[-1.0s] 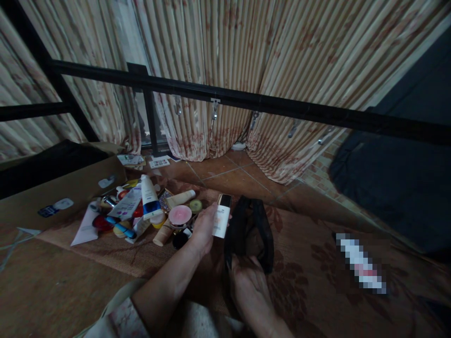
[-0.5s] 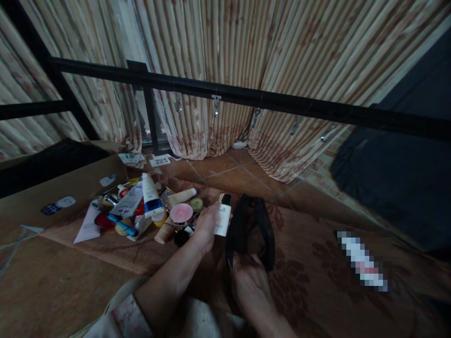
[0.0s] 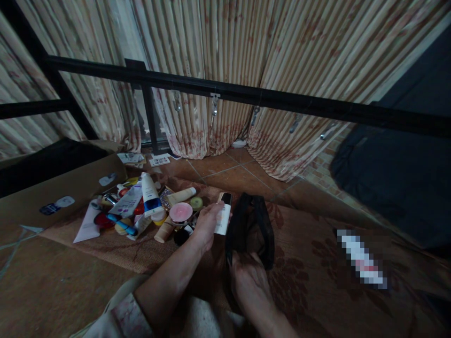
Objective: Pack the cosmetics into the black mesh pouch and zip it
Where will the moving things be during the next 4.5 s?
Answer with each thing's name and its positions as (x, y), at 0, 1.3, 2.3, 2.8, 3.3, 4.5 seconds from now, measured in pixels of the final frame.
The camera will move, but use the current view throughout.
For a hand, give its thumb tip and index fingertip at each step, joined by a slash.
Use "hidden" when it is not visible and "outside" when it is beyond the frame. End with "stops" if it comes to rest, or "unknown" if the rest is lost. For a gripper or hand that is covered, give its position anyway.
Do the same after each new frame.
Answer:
white bottle with gold cap: (223, 214) (223, 215) (221, 213) (217, 204) (219, 218) (261, 263)
black mesh pouch: (249, 231) (249, 232) (248, 232) (249, 228) (259, 229) (264, 237)
left hand: (225, 203)/(227, 209) (224, 202)/(227, 209) (222, 201)/(225, 208) (218, 197)/(220, 200) (219, 210)/(217, 214) (266, 249)/(260, 250)
right hand: (240, 266)/(228, 260) (238, 265)/(227, 260) (237, 266)/(226, 259) (235, 263)/(227, 260) (254, 249)/(251, 247) (262, 263)/(259, 261)

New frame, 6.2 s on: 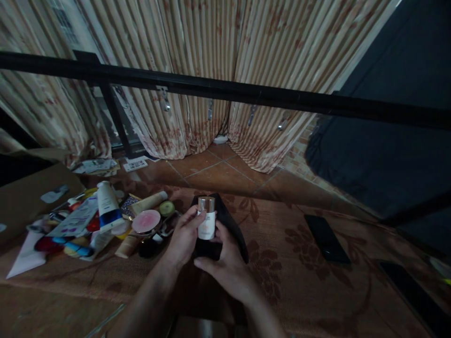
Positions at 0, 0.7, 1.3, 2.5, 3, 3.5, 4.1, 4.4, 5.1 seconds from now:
white bottle with gold cap: (206, 218) (210, 215) (219, 218) stops
left hand: (208, 213)/(209, 211) (204, 210)/(209, 208) (220, 220)/(222, 210) (218, 229)/(223, 216) (218, 228)/(221, 217) (219, 228)/(223, 216) stops
right hand: (199, 258)/(212, 220) (210, 226)/(206, 224) (224, 221)/(214, 228) (219, 224)/(212, 227) stops

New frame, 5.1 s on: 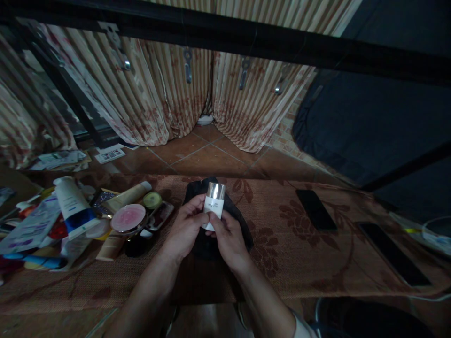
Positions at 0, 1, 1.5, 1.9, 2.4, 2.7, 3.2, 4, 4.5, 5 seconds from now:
white bottle with gold cap: (214, 206) (209, 206) (212, 204) (211, 207) (216, 210) (215, 211) (212, 206) (212, 205) (204, 208) (202, 207)
black mesh pouch: (216, 220) (216, 220) (222, 216) (224, 215) (224, 215) (223, 215) (223, 215) (223, 216) (221, 215) (215, 213)
left hand: (214, 218)/(218, 199) (195, 203)/(178, 179) (205, 211)/(200, 191) (202, 215)/(207, 196) (203, 215)/(209, 197) (203, 216)/(209, 197) (201, 216)/(210, 198) (204, 214)/(208, 196) (199, 215)/(207, 200) (191, 212)/(197, 193)
right hand: (211, 213)/(205, 215) (208, 217)/(205, 216) (210, 216)/(207, 218) (206, 221)/(207, 215) (204, 221)/(206, 216) (205, 222)/(205, 217) (208, 221)/(205, 216) (208, 220)/(206, 213) (205, 223)/(204, 211) (202, 242)/(195, 226)

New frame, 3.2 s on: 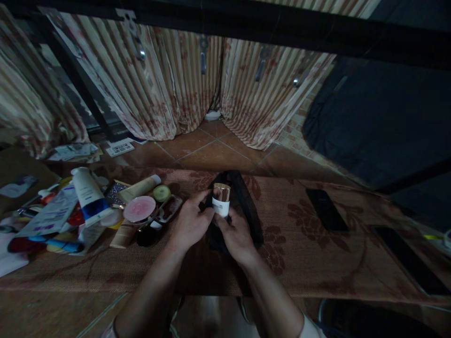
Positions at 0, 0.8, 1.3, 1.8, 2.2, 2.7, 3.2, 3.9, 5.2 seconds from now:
white bottle with gold cap: (221, 201) (221, 199) (213, 202) (214, 201) (210, 199) stops
black mesh pouch: (233, 210) (233, 211) (231, 210) (225, 208) (218, 204) (220, 206) (221, 207) (230, 205) (226, 206)
left hand: (210, 210)/(219, 193) (212, 208)/(217, 191) (207, 210)/(216, 194) (200, 206)/(206, 188) (194, 200)/(199, 184) (200, 199)/(202, 186) (200, 200)/(205, 185) unknown
right hand: (216, 215)/(213, 211) (217, 215)/(214, 208) (214, 218)/(212, 205) (211, 235)/(205, 219) (204, 240)/(210, 215) (214, 235)/(211, 216) (230, 246)/(208, 225) (226, 235)/(213, 219) (225, 233)/(212, 214)

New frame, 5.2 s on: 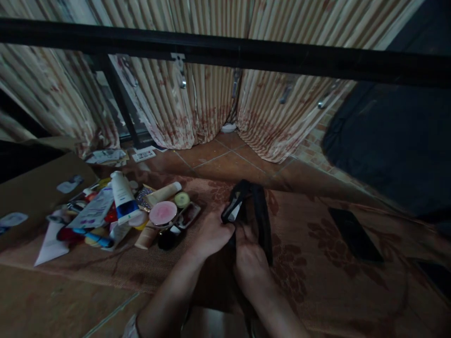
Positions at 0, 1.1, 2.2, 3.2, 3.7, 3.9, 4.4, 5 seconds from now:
dark red bottle with white cap: (189, 215) (189, 215) hidden (203, 212) (206, 212) (206, 215) (210, 218) (208, 218)
left hand: (229, 227)/(239, 210) (185, 203)/(174, 190) (196, 212)/(198, 203) (209, 199)/(203, 189) (200, 198)/(216, 196) (202, 193)/(220, 195) (208, 195)/(223, 193) (213, 195)/(219, 197)
right hand: (244, 245)/(231, 225) (244, 251)/(233, 237) (244, 250)/(231, 238) (241, 247)/(231, 239) stops

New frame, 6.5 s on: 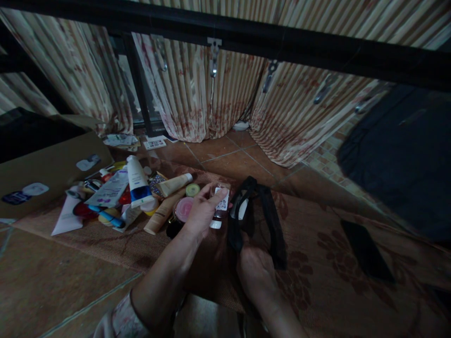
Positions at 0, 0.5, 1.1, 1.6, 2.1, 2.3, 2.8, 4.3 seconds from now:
left hand: (230, 189)/(226, 187) (233, 194)/(225, 182) (228, 193)/(220, 193) (230, 197)/(221, 194) (229, 196)/(220, 194) (228, 195)/(220, 193) (219, 187)/(220, 191) (215, 183)/(223, 190)

